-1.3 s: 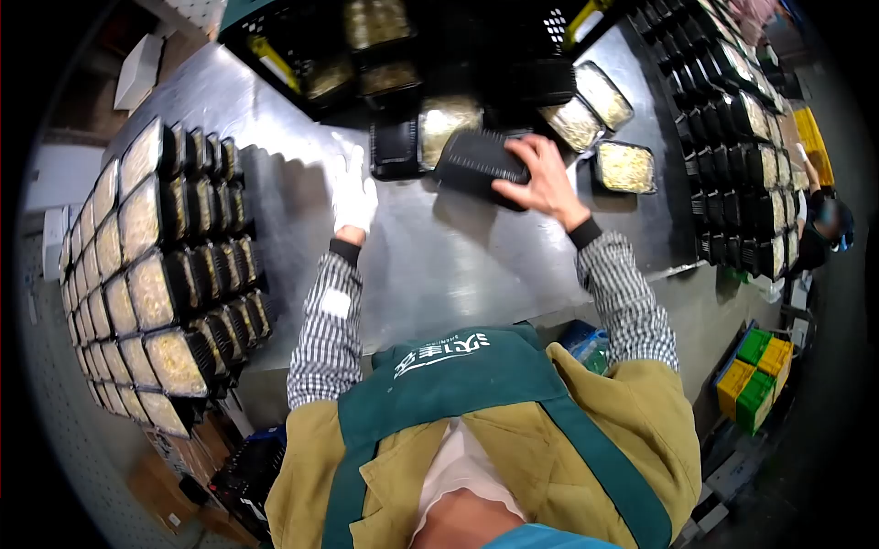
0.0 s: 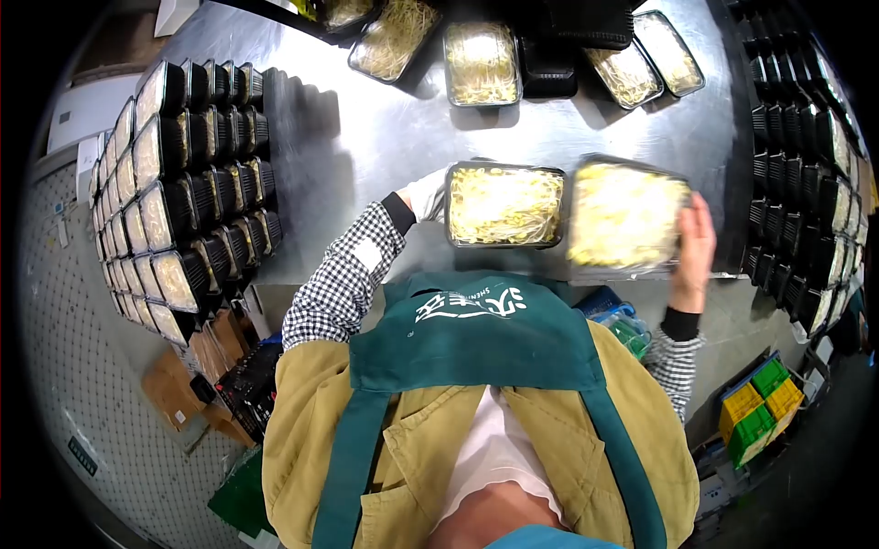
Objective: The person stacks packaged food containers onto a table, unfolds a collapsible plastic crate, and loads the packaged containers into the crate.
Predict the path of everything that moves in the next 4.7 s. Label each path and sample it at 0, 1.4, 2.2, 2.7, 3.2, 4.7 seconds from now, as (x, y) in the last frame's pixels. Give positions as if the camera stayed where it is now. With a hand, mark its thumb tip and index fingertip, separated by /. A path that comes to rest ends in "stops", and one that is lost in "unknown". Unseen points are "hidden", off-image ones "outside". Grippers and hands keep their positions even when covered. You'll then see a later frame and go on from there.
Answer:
black tray of bean sprouts: (625, 73) (527, 223) hidden hidden hidden hidden
black tray of bean sprouts: (394, 37) (309, 129) (523, 239) (370, 306) (210, 335) (194, 335)
black tray of bean sprouts: hidden hidden (344, 101) (344, 101) (344, 101) (368, 172)
left hand: (470, 163)/(491, 178) (267, 176)/(278, 155) (538, 296)/(551, 234) (398, 351)/(378, 309) (214, 361)/(197, 339) (327, 178)/(293, 150)
right hand: (684, 209)/(684, 191) (601, 227)/(613, 192) (601, 213)/(596, 194) (484, 249)/(477, 230) (291, 275)/(294, 262) (410, 172)/(400, 158)

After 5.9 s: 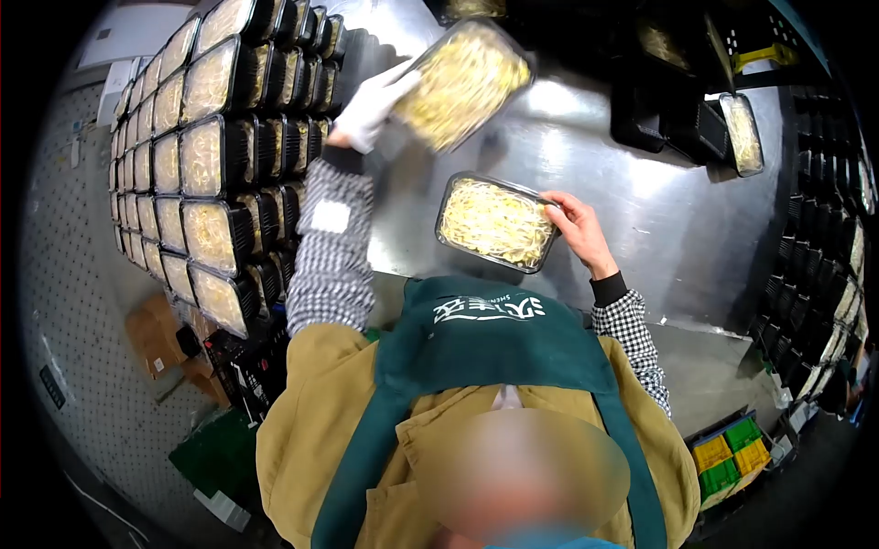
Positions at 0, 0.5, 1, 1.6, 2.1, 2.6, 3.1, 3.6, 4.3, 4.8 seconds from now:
black tray of bean sprouts: (460, 85) (497, 228) (490, 230) hidden hidden hidden hidden hidden hidden hidden
black tray of bean sprouts: (698, 130) (692, 128) (677, 160) (484, 249) (475, 226) (453, 233) hidden hidden hidden hidden
black tray of bean sprouts: (742, 133) (742, 133) (742, 133) (742, 133) (741, 135) (592, 261) (456, 234) (456, 234) (456, 234) (484, 236)
dark green plastic crate: (639, 38) (639, 38) (639, 38) (639, 38) (639, 38) (639, 38) (639, 38) outside (662, 22) (662, 22)
left hand: (424, 82)/(431, 68) (483, 190)/(499, 181) (407, 158)/(423, 138) (427, 211)/(428, 183) (418, 190)/(426, 169) (352, 186)/(385, 145) (356, 215)/(327, 146) outside outside (539, 288)/(569, 218)
right hand: (553, 206)/(545, 199) (714, 146)/(688, 147) (695, 199)/(706, 174) (694, 198)/(699, 187) (749, 170)/(753, 170) (677, 272)/(690, 236) (628, 236)/(621, 226) (786, 78)/(801, 87) (820, 144)/(821, 152) (545, 221)/(544, 214)

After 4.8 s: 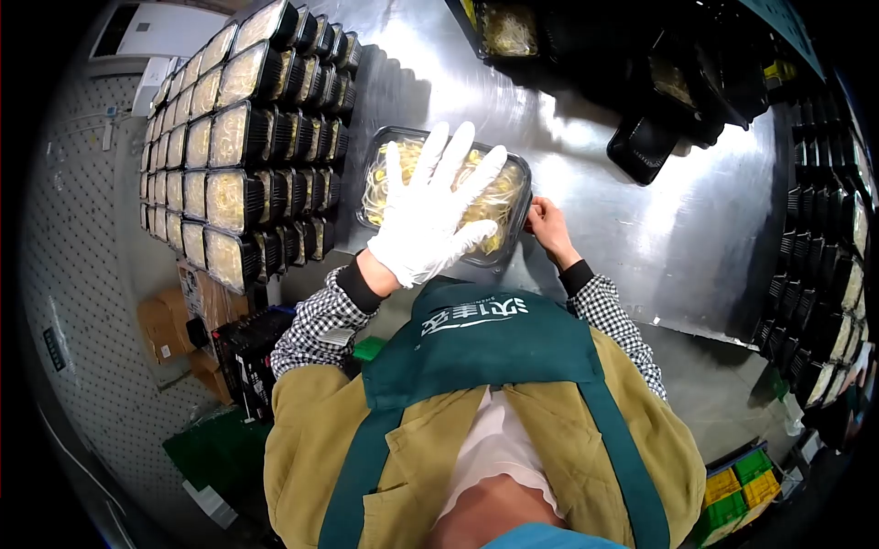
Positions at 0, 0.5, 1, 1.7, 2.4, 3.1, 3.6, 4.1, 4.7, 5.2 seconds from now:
black tray of bean sprouts: (445, 195) (377, 100) (333, 5) outside stops
black tray of bean sprouts: (507, 30) (507, 30) (507, 30) (507, 30) (495, 54) (488, 167) (488, 167) hidden hidden hidden
black tray of bean sprouts: (641, 145) (641, 145) (641, 145) (641, 145) (641, 145) (638, 147) (570, 199) (507, 197) hidden hidden
black tray of bean sprouts: hidden hidden hidden hidden hidden hidden (658, 104) (666, 130) (485, 208) (484, 204)
black tray of bean sprouts: hidden hidden hidden hidden hidden hidden hidden (735, 142) (735, 142) (644, 279)
left hand: (482, 227)/(498, 156) (393, 99)/(390, 49) outside (386, 11)/(383, 6) (453, 79)/(457, 71) (481, 154)/(487, 144) (484, 163)/(485, 120) (456, 165)/(457, 149) (431, 164)/(448, 144) (437, 157)/(450, 143)
right hand: (525, 209)/(526, 205) (476, 128)/(484, 127) (424, 38)/(434, 36) (597, 50)/outside (576, 178)/(573, 204) (629, 124)/(673, 122) (612, 184)/(599, 167) (676, 166)/(678, 168) (605, 205)/(622, 179) (655, 268)/(680, 275)

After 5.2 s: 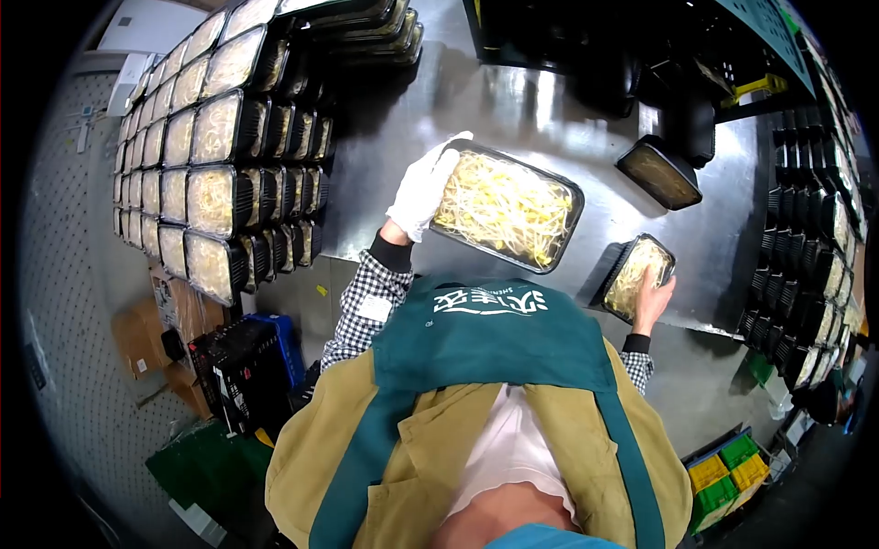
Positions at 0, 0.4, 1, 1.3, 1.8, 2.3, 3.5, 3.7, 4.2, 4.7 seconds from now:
black tray of bean sprouts: (637, 277) (647, 267) (481, 176) (518, 175) (501, 176) (367, 73) (310, 41) stops
black tray of bean sprouts: (659, 173) (659, 173) (659, 173) (659, 173) (659, 173) (659, 173) (659, 173) (659, 173) (660, 170) (596, 207)
left hand: (457, 156)/(467, 143) (426, 137)/(461, 136) (409, 133)/(430, 131) (448, 137)/(469, 136) (543, 239)/(571, 195) (366, 75)/(376, 42) (320, 43)/(311, 20) (307, 39)/(301, 23) (498, 59)/(498, 42) outside
right hand: (650, 267)/(672, 272) (680, 242)/(673, 221) (596, 136)/(587, 132) (592, 210)/(567, 202) (558, 216)/(558, 204) (456, 111)/(454, 112) (319, 4)/outside (389, 17)/outside (684, 187)/(690, 173) (697, 144)/(717, 153)

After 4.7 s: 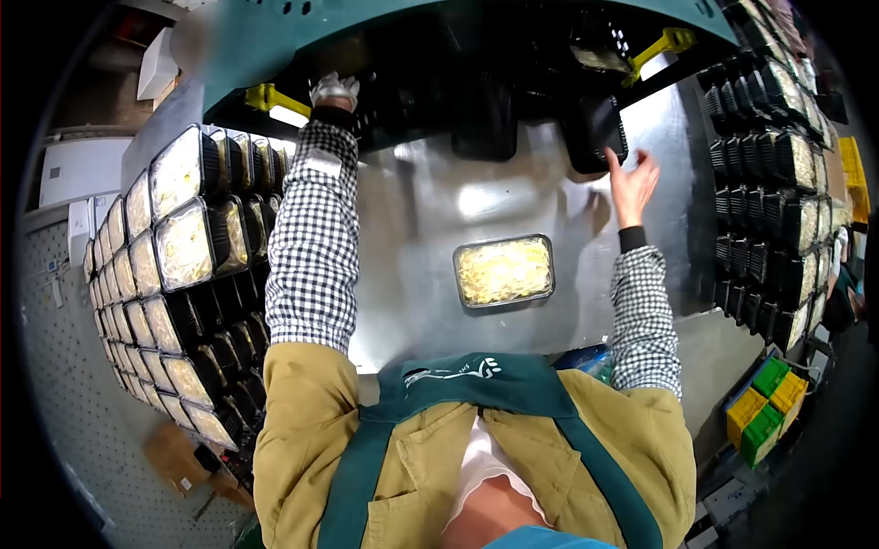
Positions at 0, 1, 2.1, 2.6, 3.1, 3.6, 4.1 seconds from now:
black tray of bean sprouts: (596, 133) (496, 271) (501, 269) hidden hidden hidden hidden
black tray of bean sprouts: (600, 49) (600, 49) (622, 165) (507, 313) (496, 314) (500, 361) (514, 377)
black tray of bean sprouts: hidden hidden hidden hidden (542, 83) (613, 169) (614, 174)
left hand: (324, 72)/(337, 66) (439, 291)/(436, 263) (440, 278)/(437, 259) (443, 296)/(426, 256) (442, 296)/(428, 262) (476, 309)/(477, 278) (507, 335)/(509, 328)
right hand: (599, 155)/(628, 152) (574, 241)/(573, 261) (673, 168)/(666, 158) (578, 175)/(573, 159) (556, 93)/(576, 77) (628, 192)/(609, 190) (639, 195)/(634, 200)

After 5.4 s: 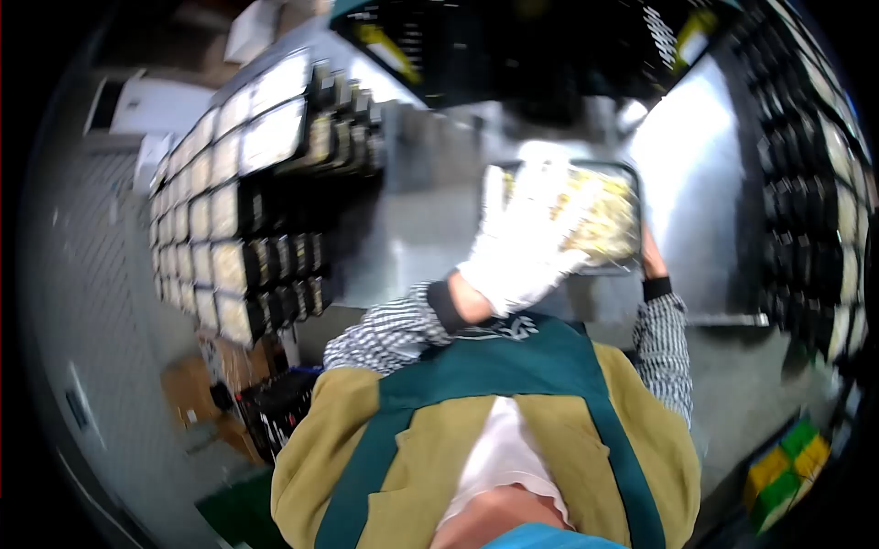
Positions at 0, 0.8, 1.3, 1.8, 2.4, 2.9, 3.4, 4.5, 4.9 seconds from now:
black tray of bean sprouts: (563, 217) (269, 208) (265, 202) stops
black tray of bean sprouts: (543, 91) (543, 91) (543, 91) (556, 114) (525, 224) hidden hidden hidden hidden
black tray of bean sprouts: hidden hidden hidden hidden (474, 86) (510, 210) hidden hidden hidden
black tray of bean sprouts: hidden hidden hidden (542, 30) (542, 30) (542, 71) (505, 203) (515, 212) (515, 212)
black tray of bean sprouts: hidden hidden hidden hidden hidden hidden hidden (589, 51) (601, 118)
black tray of bean sprouts: hidden hidden hidden hidden hidden hidden hidden (465, 57) (433, 123)
left hand: (574, 253)/(584, 191) (270, 224)/(262, 187) (243, 225)/(226, 209) (499, 67)/(477, 43) (463, 75)/(456, 68) (484, 186)/(508, 195) (455, 189)/(464, 212) (471, 81)/(438, 56) (393, 137)/(408, 125)
right hand: (613, 220)/(606, 208) (384, 201)/(389, 198) (503, 116)/(524, 109) (543, 118)/(565, 90) (590, 130)/(594, 139) (581, 75)/(578, 74) (548, 180)/(541, 178) (598, 87)/(599, 77) (630, 142)/(640, 144)

